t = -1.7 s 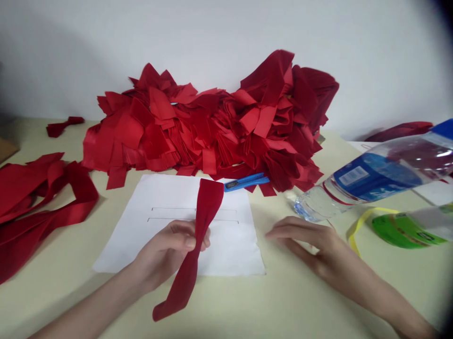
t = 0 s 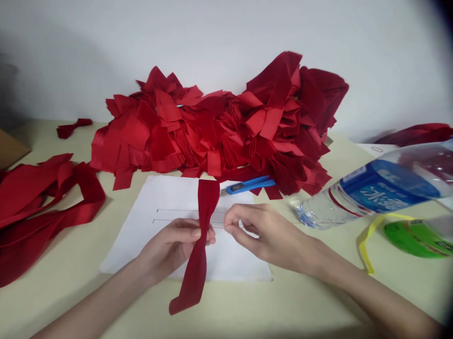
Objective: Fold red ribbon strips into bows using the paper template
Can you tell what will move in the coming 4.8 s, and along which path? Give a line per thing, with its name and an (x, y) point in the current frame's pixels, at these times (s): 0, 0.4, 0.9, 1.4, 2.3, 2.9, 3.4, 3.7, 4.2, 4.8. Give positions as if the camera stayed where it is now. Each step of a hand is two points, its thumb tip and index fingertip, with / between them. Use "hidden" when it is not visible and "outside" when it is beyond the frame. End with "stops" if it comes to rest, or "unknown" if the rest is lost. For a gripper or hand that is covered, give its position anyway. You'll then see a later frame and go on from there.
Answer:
red ribbon bow: (203, 237) (207, 241) (213, 235) (212, 240) (217, 247) (220, 258) (211, 242) (210, 243) (217, 255) (216, 252)
thin red thread: (220, 224) (219, 233) (215, 235) hidden hidden hidden (223, 237) (224, 236) hidden hidden
left hand: (204, 234)/(211, 237) (207, 238)/(214, 237) (213, 230)/(214, 239) (216, 235)/(218, 241) (220, 248)/(216, 254) (226, 263)/(226, 263) (214, 233)/(219, 243) (211, 233)/(218, 243) (218, 248)/(222, 268) (218, 237)/(221, 266)
right hand: (230, 228)/(229, 232) (223, 227)/(223, 240) (216, 234)/(215, 243) (215, 239)/(222, 247) (224, 247)/(228, 254) (226, 255)/(229, 258) (227, 239)/(228, 246) (230, 237)/(233, 245) (231, 265)/(234, 271) (226, 256)/(216, 255)

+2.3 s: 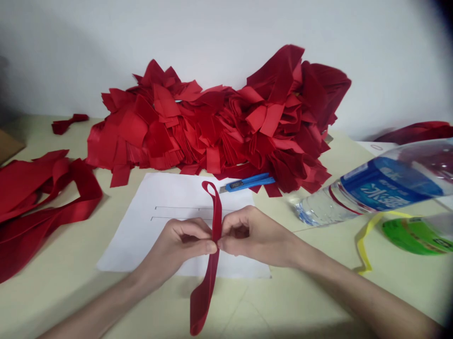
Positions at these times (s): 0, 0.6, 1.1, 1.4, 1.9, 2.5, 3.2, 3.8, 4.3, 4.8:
red ribbon bow: (216, 245) (219, 256) (210, 239) (209, 241) (216, 253) (215, 250) (212, 232) (205, 230) stops
clear water bottle with blue label: (379, 185) (379, 185) (379, 185) (379, 185) (379, 185) (388, 188) (382, 187) stops
left hand: (218, 246)/(215, 252) (224, 261)/(225, 261) (213, 231)/(218, 240) (210, 230)/(217, 241) (217, 245)/(221, 266) (216, 235)/(219, 264) (211, 227)/(217, 237) (210, 226)/(215, 238) (209, 225)/(213, 241) (210, 227)/(213, 243)
right hand: (223, 245)/(227, 252) (225, 252)/(228, 256) (226, 236)/(227, 244) (229, 235)/(232, 243) (230, 263)/(233, 269) (225, 254)/(215, 253) (216, 237)/(210, 235) (214, 228)/(213, 231) (216, 227)/(222, 234) (217, 227)/(218, 235)

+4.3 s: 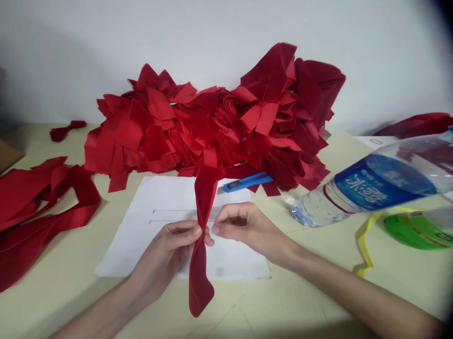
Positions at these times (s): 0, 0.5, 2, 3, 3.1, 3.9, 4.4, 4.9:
red ribbon bow: (202, 232) (204, 234) (206, 238) (198, 234) (200, 236) (221, 295) (207, 241) (208, 242)
left hand: (206, 227)/(209, 243) (207, 229)/(209, 245) (210, 232)/(213, 239) (199, 228)/(202, 239) (201, 233)/(203, 244) (218, 298)/(209, 309) (210, 242)/(211, 250) (210, 238)/(214, 241)

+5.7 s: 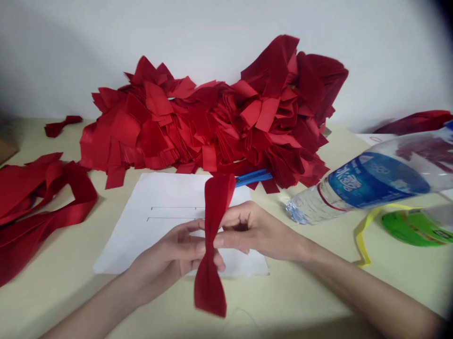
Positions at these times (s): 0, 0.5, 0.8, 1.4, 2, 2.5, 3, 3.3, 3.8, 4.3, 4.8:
red ribbon bow: (210, 248) (207, 239) (208, 239) (210, 237) (209, 242) (213, 238) (211, 240) (209, 236) (207, 235) (212, 237) (212, 238)
left hand: (211, 245)/(216, 236) (209, 235)/(208, 232) (209, 236)/(211, 235) (209, 232)/(209, 234) (212, 239)/(210, 241) (211, 236)/(214, 245) (212, 239)/(221, 238) (210, 236)/(215, 235) (213, 238)/(214, 239) (211, 238)/(215, 243) (215, 241)/(218, 237)
right hand: (214, 241)/(213, 251) (212, 235)/(213, 238) (211, 236)/(215, 239) (209, 236)/(214, 238) (215, 238)/(217, 240) (210, 240)/(220, 232) (216, 237)/(217, 236) (212, 233)/(214, 232) (214, 227)/(214, 234) (213, 233)/(214, 229) (208, 234)/(217, 230)

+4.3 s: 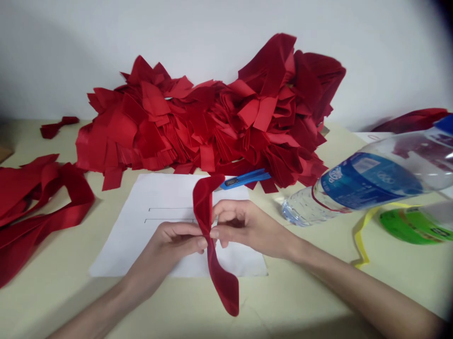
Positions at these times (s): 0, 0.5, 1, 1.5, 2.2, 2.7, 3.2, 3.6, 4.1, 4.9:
red ribbon bow: (210, 238) (210, 239) (204, 237) (197, 234) (189, 225) (193, 231) (202, 262) (199, 234) (205, 235) (205, 237)
blue utility knife: (243, 179) (243, 179) (243, 179) (246, 183) (231, 189) (236, 186) (243, 184) (229, 194) stops
thin red thread: hidden hidden (221, 221) (219, 225) (209, 219) (205, 223) (226, 224) (246, 226) (275, 228) (275, 228)
clear water bottle with blue label: (360, 181) (360, 181) (359, 184) (353, 184) (349, 183) stops
left hand: (209, 239)/(212, 245) (212, 243)/(216, 238) (207, 231)/(213, 236) (203, 227)/(207, 239) (194, 216)/(197, 228) (200, 224)/(199, 240) (207, 255)/(208, 268) (200, 223)/(207, 233) (203, 227)/(209, 217) (207, 233)/(209, 223)
right hand: (210, 234)/(211, 230) (206, 235)/(214, 231) (224, 201)/(218, 194) (234, 190)/(232, 181) (228, 200)/(228, 188) (217, 215)/(225, 201) (218, 205)/(227, 199) (219, 202)/(219, 196) (213, 221)/(214, 225) (208, 229)/(211, 236)

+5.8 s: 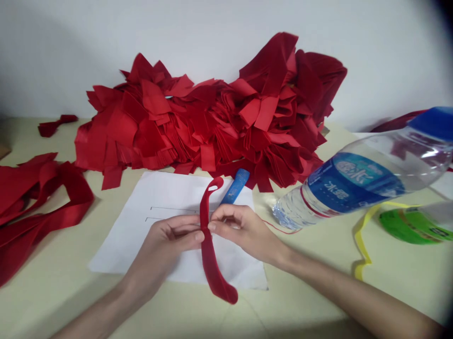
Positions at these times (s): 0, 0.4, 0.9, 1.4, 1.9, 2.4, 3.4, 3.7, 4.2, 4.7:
red ribbon bow: (205, 232) (202, 235) (203, 232) (204, 240) (199, 243) (195, 233) (203, 232) (205, 231) (206, 231) (198, 234)
left hand: (208, 233)/(213, 218) (209, 237)/(214, 227) (208, 233)/(199, 245) (212, 239)/(217, 244) (202, 242)/(214, 242) (198, 228)/(204, 217) (207, 230)/(209, 229) (206, 229)/(209, 219) (204, 230)/(211, 224) (205, 240)/(206, 239)
right hand: (210, 225)/(212, 232) (210, 229)/(209, 237) (214, 229)/(212, 235) (209, 235)/(224, 230) (214, 217)/(213, 199) (213, 220)/(219, 218) (213, 223)/(214, 233) (213, 223)/(213, 232) (209, 225)/(230, 230) (219, 229)/(211, 211)

